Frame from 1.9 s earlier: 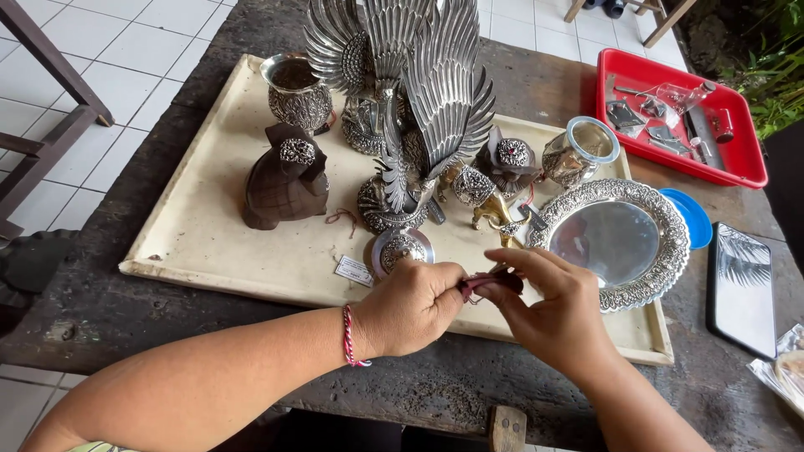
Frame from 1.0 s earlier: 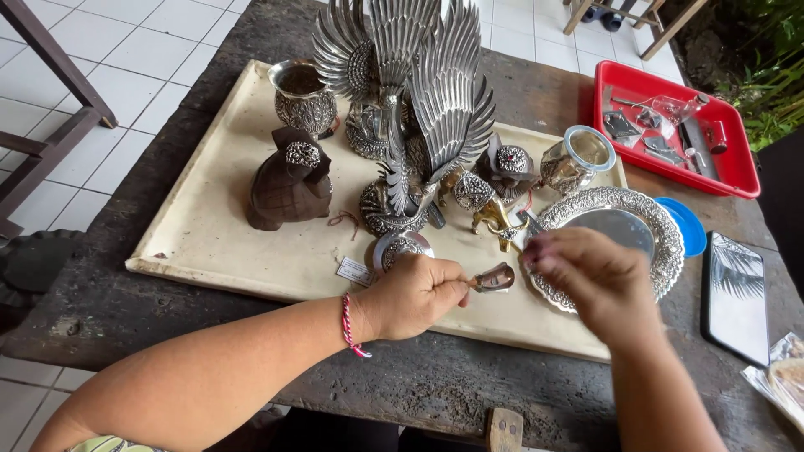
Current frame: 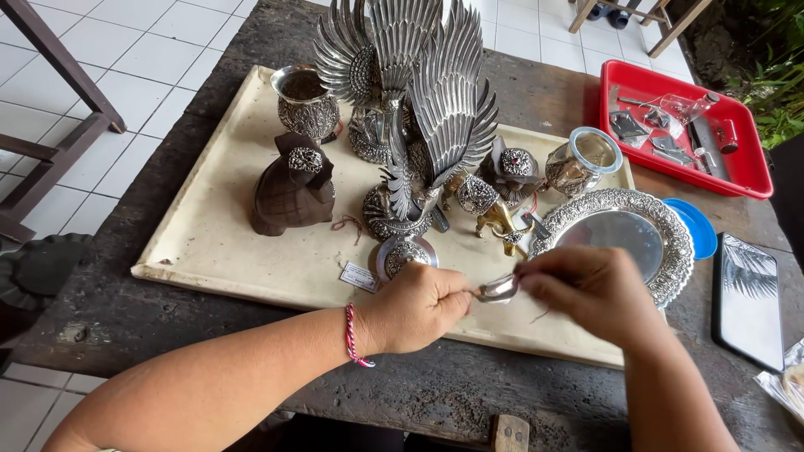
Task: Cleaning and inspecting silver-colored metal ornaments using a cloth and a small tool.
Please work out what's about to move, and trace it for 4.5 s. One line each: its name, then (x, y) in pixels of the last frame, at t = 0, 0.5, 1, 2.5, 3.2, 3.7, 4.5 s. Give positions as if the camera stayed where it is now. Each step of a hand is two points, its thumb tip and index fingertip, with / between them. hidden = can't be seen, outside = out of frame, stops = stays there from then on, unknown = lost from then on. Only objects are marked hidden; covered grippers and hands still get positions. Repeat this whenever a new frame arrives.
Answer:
small silver spoon: (487, 293) (481, 291) hidden hidden (470, 303) (474, 307) (481, 314)
maroon polishing cloth: (523, 275) (505, 281) (482, 291) (480, 293) (481, 292) (492, 322) (505, 308)
left hand: (466, 298)/(448, 317) (469, 297)/(439, 315) (471, 295)/(444, 318) (472, 298)/(462, 316) (465, 291)/(448, 311) (464, 320)/(441, 328) (467, 311)/(437, 327)
right hand: (528, 287)/(519, 274) (504, 286)/(502, 261) (481, 292)/(481, 279) (481, 300)/(475, 267) (478, 290)/(473, 264) (474, 333)/(501, 326) (497, 316)/(505, 314)

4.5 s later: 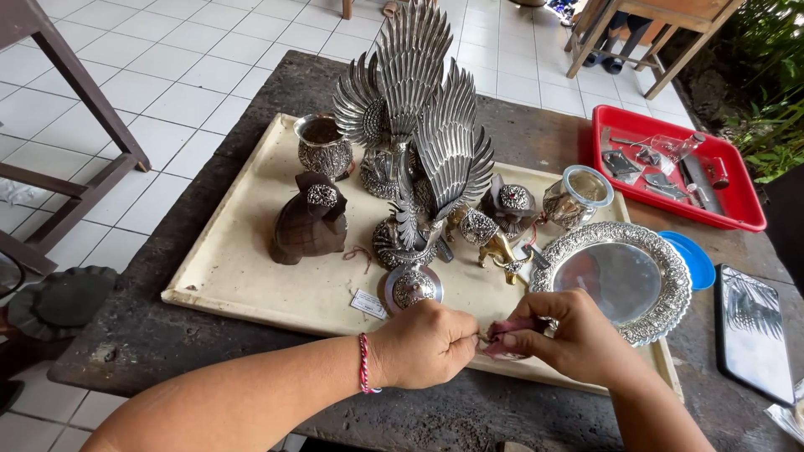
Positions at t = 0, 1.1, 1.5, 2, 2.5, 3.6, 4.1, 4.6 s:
small silver spoon: (484, 339) (484, 340) (484, 341) (490, 318) (472, 314) (485, 334) (492, 320) (490, 332)
maroon polishing cloth: (507, 334) (500, 339) (512, 337) (545, 294) (486, 315) (512, 331) (532, 305) (504, 323)
left hand: (470, 336)/(442, 351) (468, 341)/(451, 353) (471, 328)/(462, 353) (468, 321)/(468, 344) (470, 319)/(466, 341) (473, 325)/(463, 349) (471, 325)/(471, 347) (472, 324)/(471, 346)
right hand: (500, 342)/(508, 340) (488, 352)/(514, 348) (499, 350)/(512, 346) (545, 307)/(543, 292) (500, 325)/(483, 305) (493, 340)/(505, 338) (532, 311)/(526, 300) (505, 316)/(507, 332)

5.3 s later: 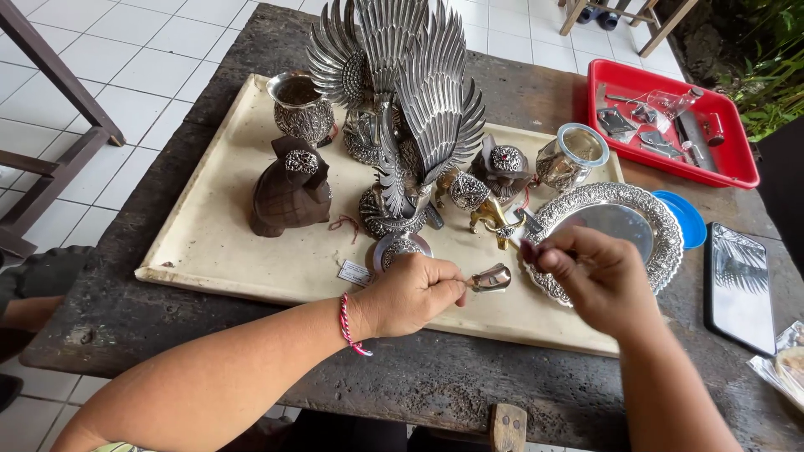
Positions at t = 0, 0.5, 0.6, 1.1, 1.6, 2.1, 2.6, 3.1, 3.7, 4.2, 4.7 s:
small silver spoon: (481, 281) (467, 291) (470, 290) (482, 287) (473, 288) (475, 292) (476, 294) (477, 295) (467, 264) (479, 268) (472, 282)
maroon polishing cloth: (530, 252) (488, 287) (482, 286) (526, 260) (482, 276) (489, 290) (466, 280) (488, 277) (488, 247) (545, 224) (488, 271)
left hand: (459, 286)/(463, 306) (458, 285)/(463, 305) (460, 286)/(464, 307) (461, 291)/(467, 308) (466, 285)/(465, 309) (462, 283)/(456, 313) (464, 293)/(446, 313) (461, 286)/(449, 313) (454, 268)/(462, 294) (457, 275)/(462, 299) (460, 281)/(462, 303)
right hand: (543, 257)/(538, 259) (488, 293)/(478, 277) (470, 303)/(472, 282) (527, 270)/(521, 261) (481, 280)/(478, 260) (490, 283)/(492, 283) (470, 294)/(472, 274) (495, 278)/(496, 283) (485, 255)/(487, 232) (544, 236)/(544, 227) (489, 268)/(489, 262)

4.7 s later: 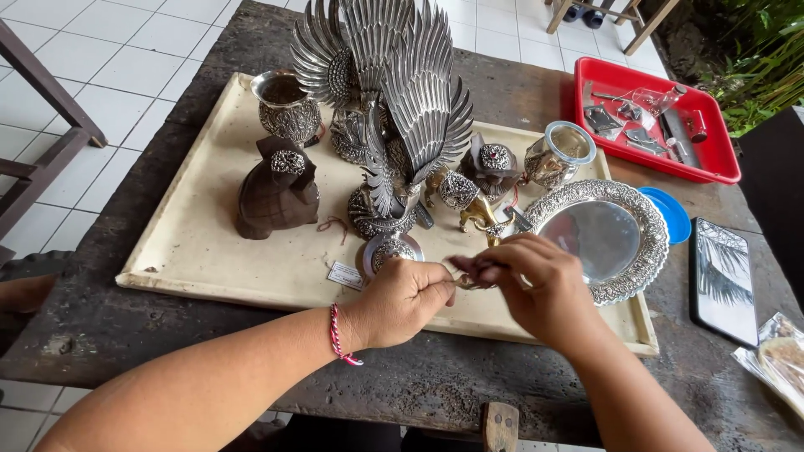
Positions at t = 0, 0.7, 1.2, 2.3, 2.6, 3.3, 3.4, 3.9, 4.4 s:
small silver spoon: (464, 281) (488, 254) (475, 269) (455, 283) (476, 282) (461, 295) (462, 297) stops
maroon polishing cloth: (479, 270) (508, 247) (435, 318) (467, 296) (527, 269) (491, 300) stops
left hand: (451, 280)/(453, 303) (462, 300)/(476, 268) (452, 273)/(443, 300) (454, 274)/(435, 310) (446, 269)/(450, 295) (462, 300)/(427, 322) stops
right hand: (480, 268)/(480, 261) (512, 260)/(514, 261) (439, 320)/(431, 320) (459, 293)/(471, 305) (531, 268)/(538, 281) (491, 294)/(486, 308) (478, 301)/(482, 308) (487, 302)/(489, 314) (485, 298)/(486, 306)

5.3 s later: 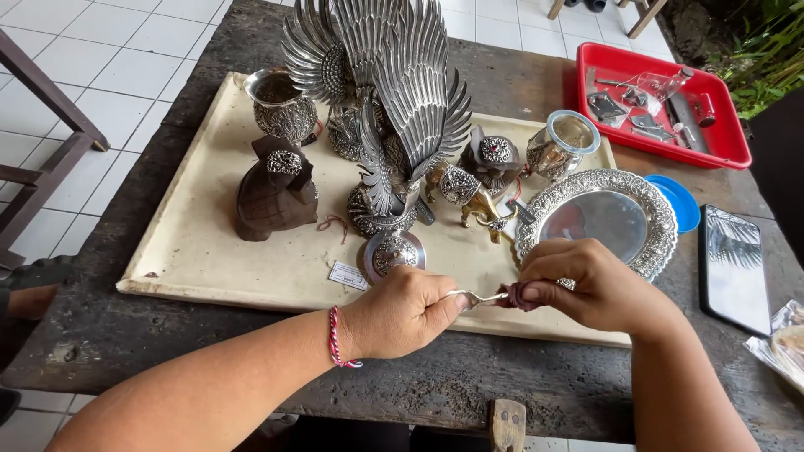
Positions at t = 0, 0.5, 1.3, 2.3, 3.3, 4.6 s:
maroon polishing cloth: (518, 296) (534, 271) (473, 293) (516, 296) (512, 304) (538, 282)
left hand: (460, 287)/(433, 318) (455, 278)/(434, 312) (471, 303)/(443, 311) (462, 304)/(432, 320) (464, 307)/(432, 320) (456, 287)/(425, 307)
right hand: (516, 291)/(529, 309) (540, 266)/(545, 280) (470, 288)/(486, 299) (516, 293)/(517, 301) (507, 304)/(512, 309) (542, 276)/(536, 282)

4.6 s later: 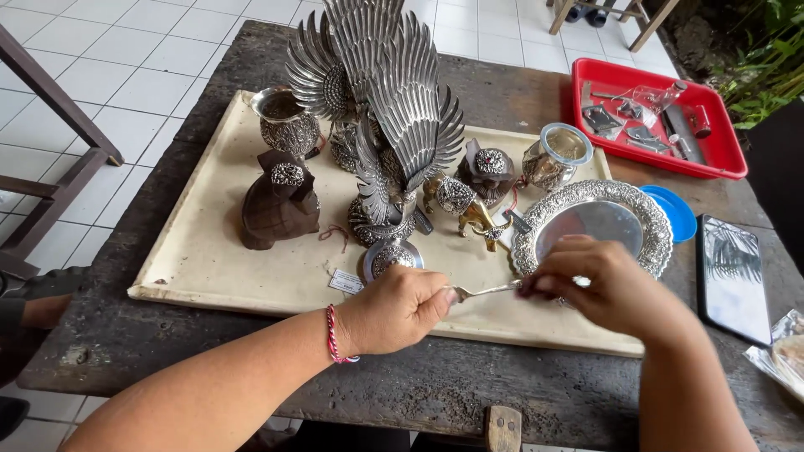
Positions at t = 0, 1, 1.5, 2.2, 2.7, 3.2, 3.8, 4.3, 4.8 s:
maroon polishing cloth: (533, 289) (510, 304) (491, 305) (527, 293) (486, 298) (494, 295) (517, 292) (514, 289) (502, 294)
right hand: (536, 283)/(531, 290) (504, 299)/(501, 310) (481, 308)/(486, 305) (522, 290)/(525, 299) (478, 302)/(489, 301) (488, 298)/(501, 299) (507, 290)/(510, 291) (498, 292)/(504, 295) (495, 300)/(493, 297)

